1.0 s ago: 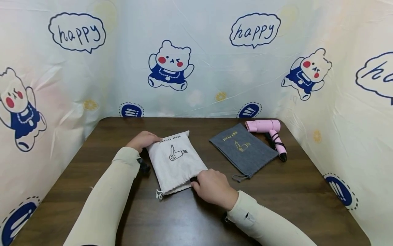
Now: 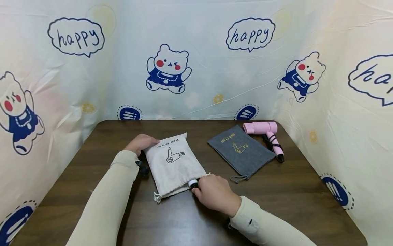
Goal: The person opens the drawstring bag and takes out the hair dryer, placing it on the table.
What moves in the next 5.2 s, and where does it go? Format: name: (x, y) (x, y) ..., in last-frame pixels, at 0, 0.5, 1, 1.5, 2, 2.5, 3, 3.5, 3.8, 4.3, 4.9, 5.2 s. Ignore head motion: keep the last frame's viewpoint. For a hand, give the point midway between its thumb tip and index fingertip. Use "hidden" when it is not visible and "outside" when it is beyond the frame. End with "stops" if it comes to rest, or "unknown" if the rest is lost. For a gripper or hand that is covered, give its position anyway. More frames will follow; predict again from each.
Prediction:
left hand: (153, 143) (152, 143) (152, 142) (152, 142) (152, 142) (152, 143) (146, 139) stops
right hand: (193, 194) (194, 196) (194, 198) (196, 201) (198, 204) (199, 206) (198, 196) (189, 185) (189, 185) (191, 188) (195, 192) (195, 193)

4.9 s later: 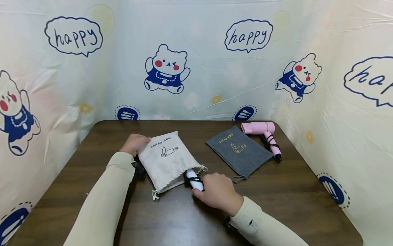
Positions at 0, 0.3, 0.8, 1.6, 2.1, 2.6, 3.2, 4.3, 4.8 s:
left hand: (144, 140) (144, 140) (143, 142) (138, 146) stops
right hand: (194, 192) (195, 193) (189, 187) (191, 185) (193, 187) (192, 184) (193, 188) (195, 189) (197, 191)

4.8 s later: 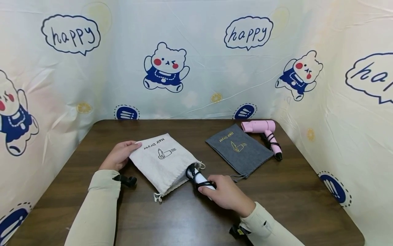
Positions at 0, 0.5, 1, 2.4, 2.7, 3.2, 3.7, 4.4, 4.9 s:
white hair dryer: (195, 175) (194, 175) (193, 177) (193, 180) (193, 181) (193, 183) (192, 184) (198, 182) (199, 167)
right hand: (197, 191) (199, 193) (201, 196) (206, 201) (207, 202) (208, 203) (211, 206) (217, 204) (217, 190)

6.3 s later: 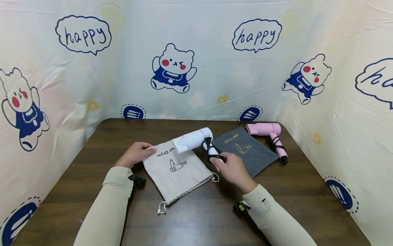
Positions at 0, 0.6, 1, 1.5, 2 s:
white hair dryer: (201, 141) (197, 134) (197, 131) stops
right hand: (208, 162) (201, 153) (199, 147) (197, 145) (195, 143)

